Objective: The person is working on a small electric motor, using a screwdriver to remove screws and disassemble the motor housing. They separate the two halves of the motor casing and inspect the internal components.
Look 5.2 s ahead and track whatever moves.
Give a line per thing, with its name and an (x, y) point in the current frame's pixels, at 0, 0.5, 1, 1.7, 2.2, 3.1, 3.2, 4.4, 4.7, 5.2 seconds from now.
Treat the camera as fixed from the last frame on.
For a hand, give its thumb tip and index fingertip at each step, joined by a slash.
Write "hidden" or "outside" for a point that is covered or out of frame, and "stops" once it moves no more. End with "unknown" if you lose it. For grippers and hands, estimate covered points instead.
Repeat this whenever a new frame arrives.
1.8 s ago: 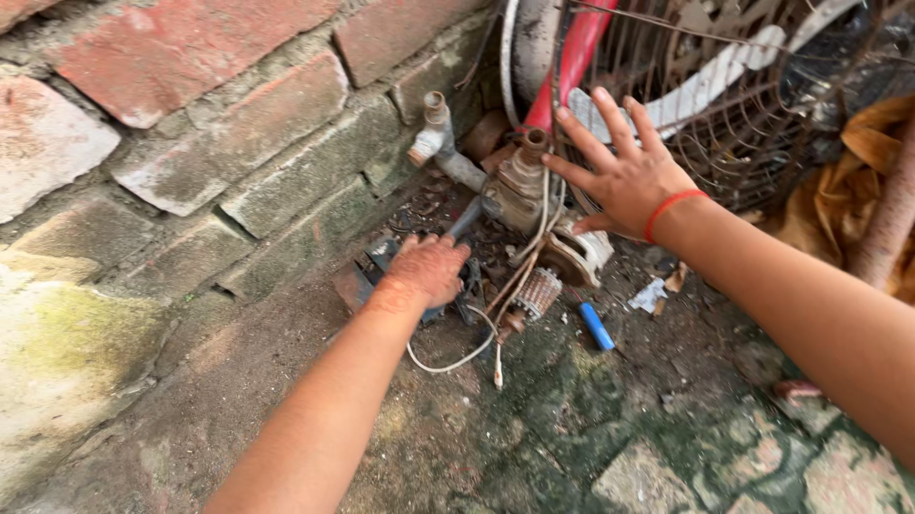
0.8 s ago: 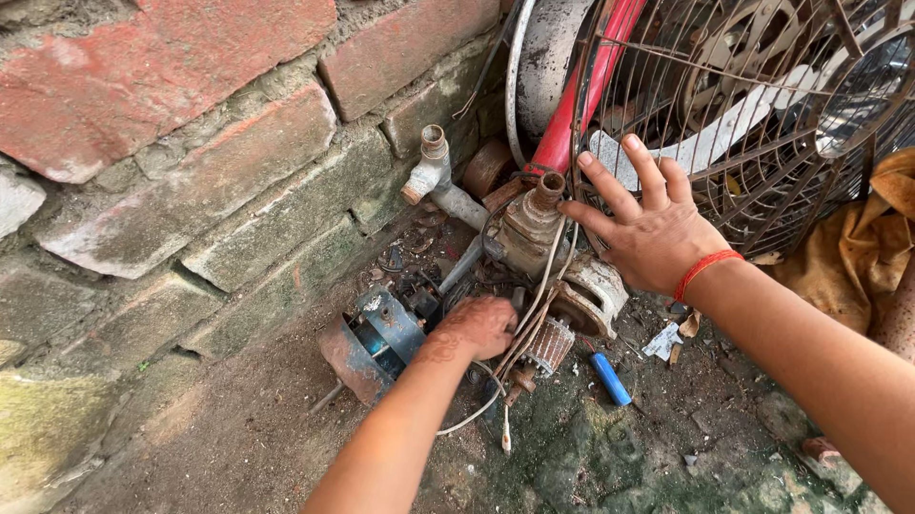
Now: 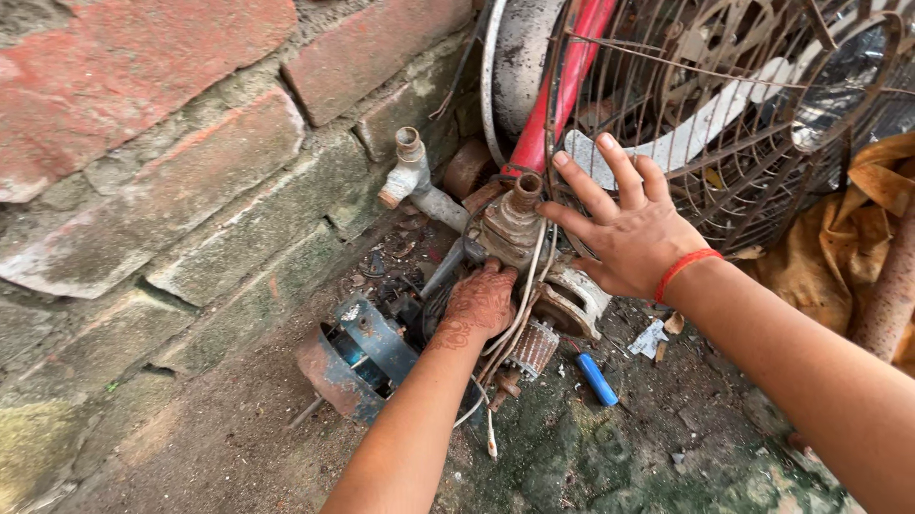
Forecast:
small blue electric motor: (357, 360) (357, 360) (357, 360) (357, 360) (357, 360) (338, 355) (338, 353) (290, 393) stops
rusty wire fan cage: (729, 107) (751, 91) (748, 92) (729, 118) (702, 111) (705, 108) (709, 105) (705, 107) (708, 102) (720, 102)
black cable bundle: (433, 307) (457, 272) (441, 319) (434, 323) stops
brass plate with hole: hidden hidden hidden hidden (457, 299) (469, 353) stops
round black cap: hidden hidden hidden hidden (440, 291) (461, 287) stops
left hand: (504, 304)/(508, 281) (469, 277)/(447, 286) (464, 291)/(442, 272) (453, 322)/(463, 313) (454, 281)/(438, 272) (444, 350)/(396, 297) (439, 358)/(402, 298) (328, 349)/(291, 297) (314, 396)/(298, 302) (284, 396)/(313, 325)
right hand: (576, 266)/(543, 206) (584, 268)/(548, 204) (584, 267)/(550, 199) (576, 274)/(547, 197) (571, 272)/(546, 193) (567, 268)/(542, 186) (568, 269)/(542, 186) (556, 269)/(541, 187) stops

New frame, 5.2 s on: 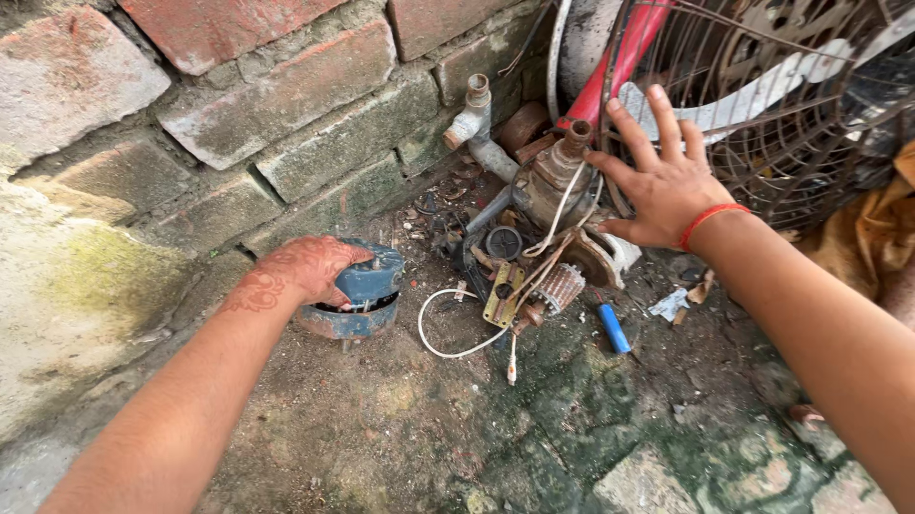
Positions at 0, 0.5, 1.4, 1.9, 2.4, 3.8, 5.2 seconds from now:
small blue electric motor: (353, 291) (400, 339) (805, 370) (818, 357) (816, 360) (847, 366) (794, 370)
rusty wire fan cage: (772, 86) (743, 120) stops
left hand: (341, 313)/(371, 260) (384, 335)/(399, 301) (728, 358)/(737, 324) (729, 337)/(734, 315) (738, 335)/(742, 286) (745, 337)/(733, 273) (700, 293)/(684, 288)
right hand: (600, 229)/(591, 154) (652, 278)/(620, 213) (804, 387)/(789, 352) (772, 384)/(786, 357) (767, 398)/(792, 354) (801, 404)/(801, 345) (758, 352)/(780, 381)

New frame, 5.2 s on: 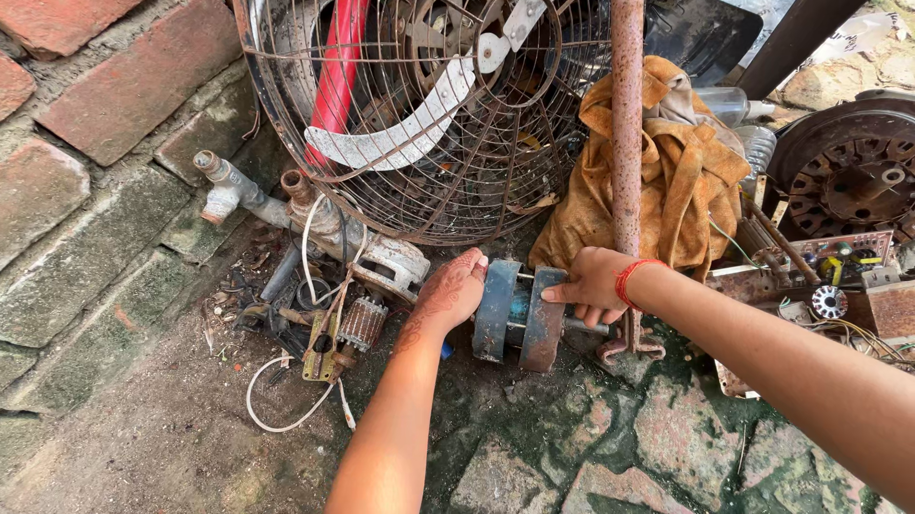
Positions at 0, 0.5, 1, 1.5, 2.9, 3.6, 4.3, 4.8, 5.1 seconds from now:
left hand: (484, 259)/(480, 257) (487, 254)/(484, 268) (488, 253)/(479, 266) (484, 252)/(480, 266) (485, 246)/(471, 277) (485, 247)/(469, 276) (480, 242)/(469, 273) stops

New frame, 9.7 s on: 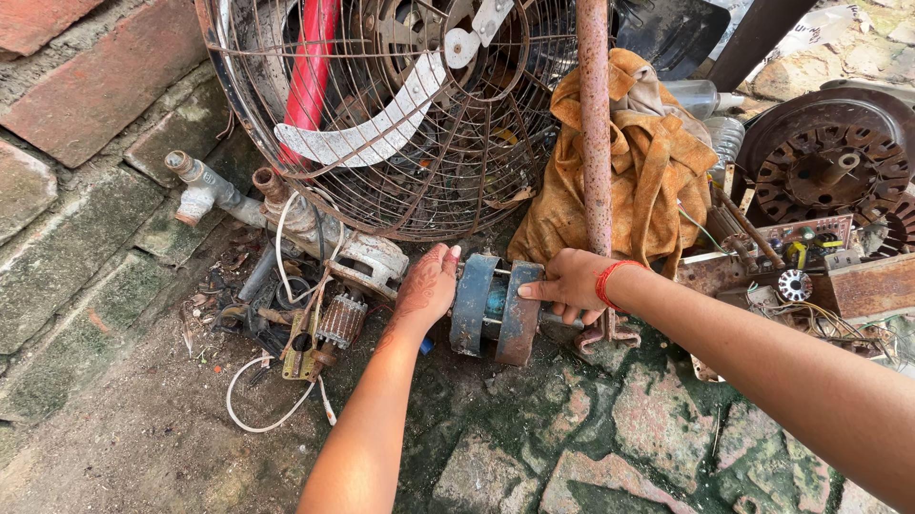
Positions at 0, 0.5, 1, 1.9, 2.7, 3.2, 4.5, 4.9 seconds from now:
left hand: (455, 247)/(449, 256) (459, 251)/(451, 261) (448, 243)/(452, 271) (455, 244)/(450, 279) (454, 239)/(445, 266) stops

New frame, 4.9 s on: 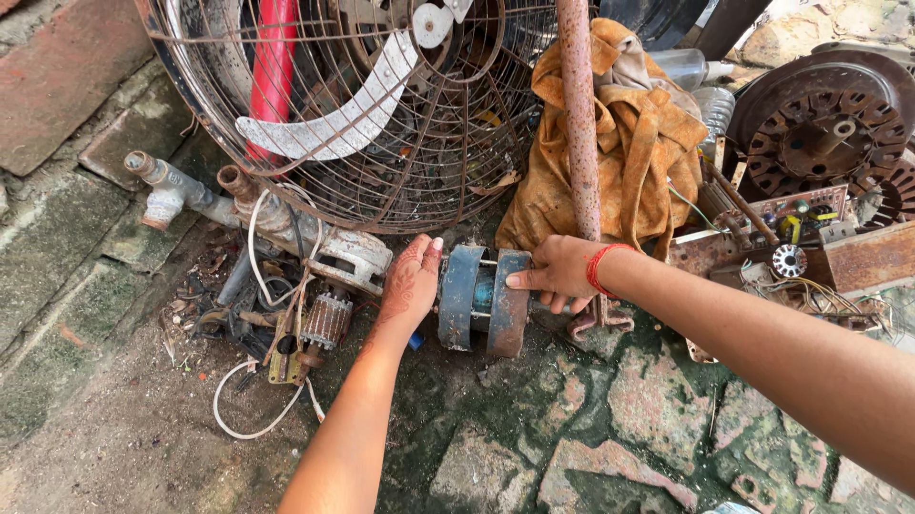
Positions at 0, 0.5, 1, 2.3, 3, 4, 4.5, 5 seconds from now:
long thin metal bolt: (489, 261) (489, 261) (489, 261) (489, 261) (489, 266) (557, 270) (602, 264) (647, 238)
left hand: (438, 242)/(433, 250) (437, 235)/(439, 265) (441, 234)/(438, 269) (443, 249)/(445, 258) (442, 254)/(448, 259) (436, 290)/(432, 303) (438, 290)/(433, 296) (434, 286)/(433, 290)
right hand: (505, 279)/(537, 293) (508, 281)/(541, 297) (507, 281)/(540, 297) (508, 282)/(543, 297) (535, 265)/(541, 291) (602, 284)/(599, 283) (653, 271)/(669, 280) (680, 206)/(679, 199)

